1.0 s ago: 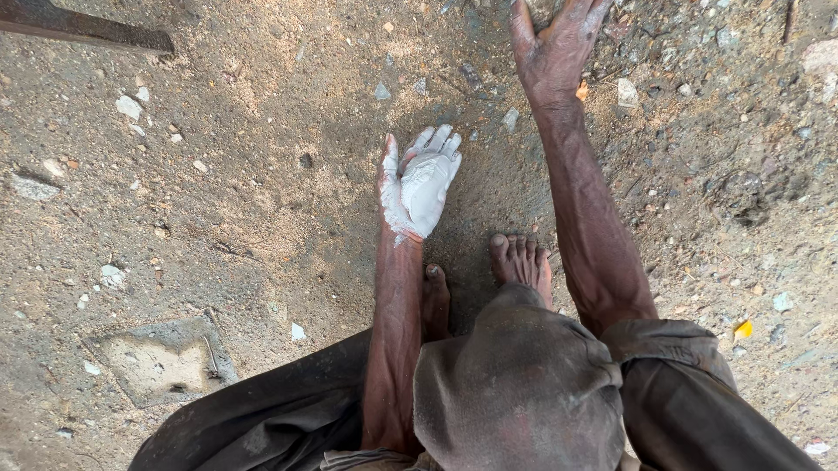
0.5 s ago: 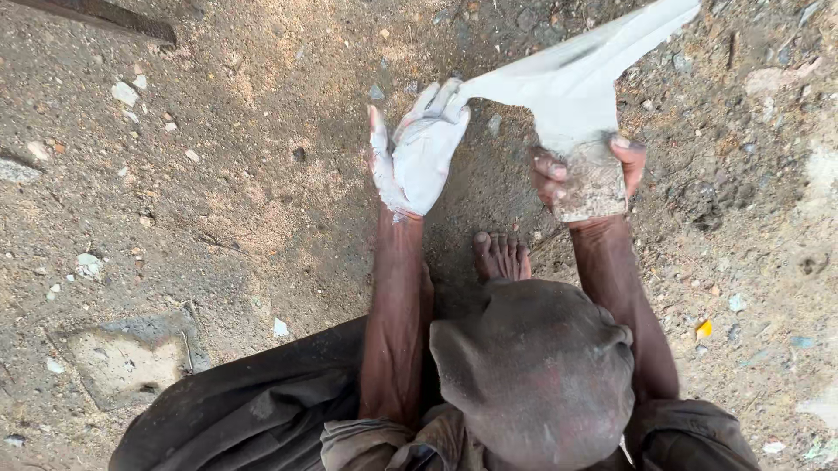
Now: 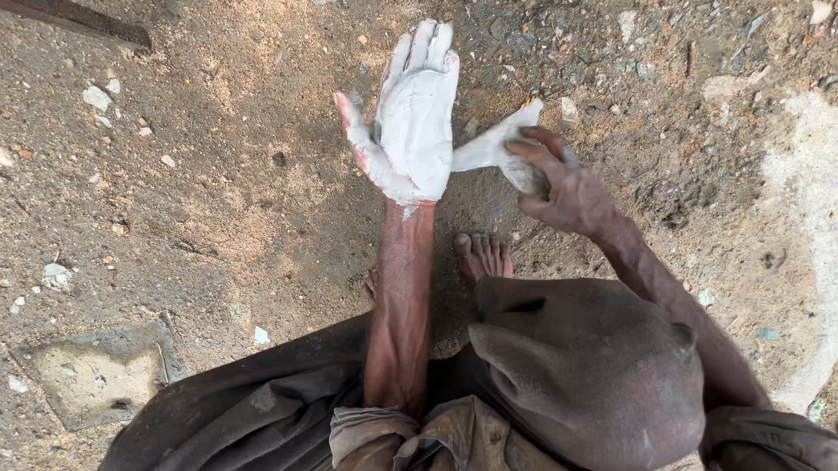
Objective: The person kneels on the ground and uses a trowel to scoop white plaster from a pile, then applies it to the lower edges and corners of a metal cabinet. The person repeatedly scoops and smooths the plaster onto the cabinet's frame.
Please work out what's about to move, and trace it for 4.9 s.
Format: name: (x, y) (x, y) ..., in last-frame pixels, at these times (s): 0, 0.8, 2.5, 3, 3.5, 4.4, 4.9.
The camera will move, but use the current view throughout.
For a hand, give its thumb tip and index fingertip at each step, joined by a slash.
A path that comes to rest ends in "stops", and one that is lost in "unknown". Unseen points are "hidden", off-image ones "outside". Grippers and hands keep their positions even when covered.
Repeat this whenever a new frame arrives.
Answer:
plaster-coated trowel: (508, 150) (476, 54) hidden (559, 33) (551, 35) (540, 38) (557, 44)
lump of white plaster: (416, 124) (393, 155) (388, 191) (407, 191) stops
left hand: (335, 102)/(404, 42) (334, 128)/(376, 96) (359, 142)/(397, 141) (381, 141)/(417, 142) stops
right hand: (525, 202)/(508, 143) (512, 109)/(487, 40) unknown

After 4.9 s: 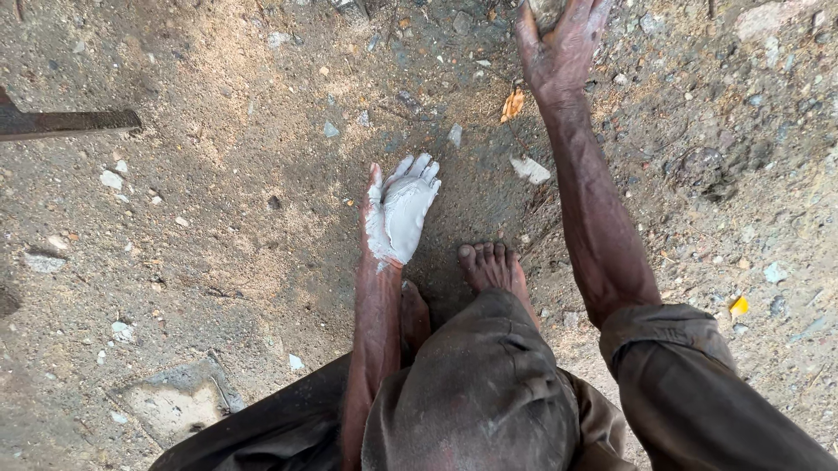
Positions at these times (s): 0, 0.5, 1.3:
plaster-coated trowel: (543, 12) (531, 15) (472, 174)
lump of white plaster: (406, 212) (411, 210) (414, 142)
left hand: (369, 169)/(410, 157) (377, 166)/(416, 156) (338, 135)/(391, 64)
right hand: (520, 4)/outside (514, 9)/outside (494, 236)/(478, 173)

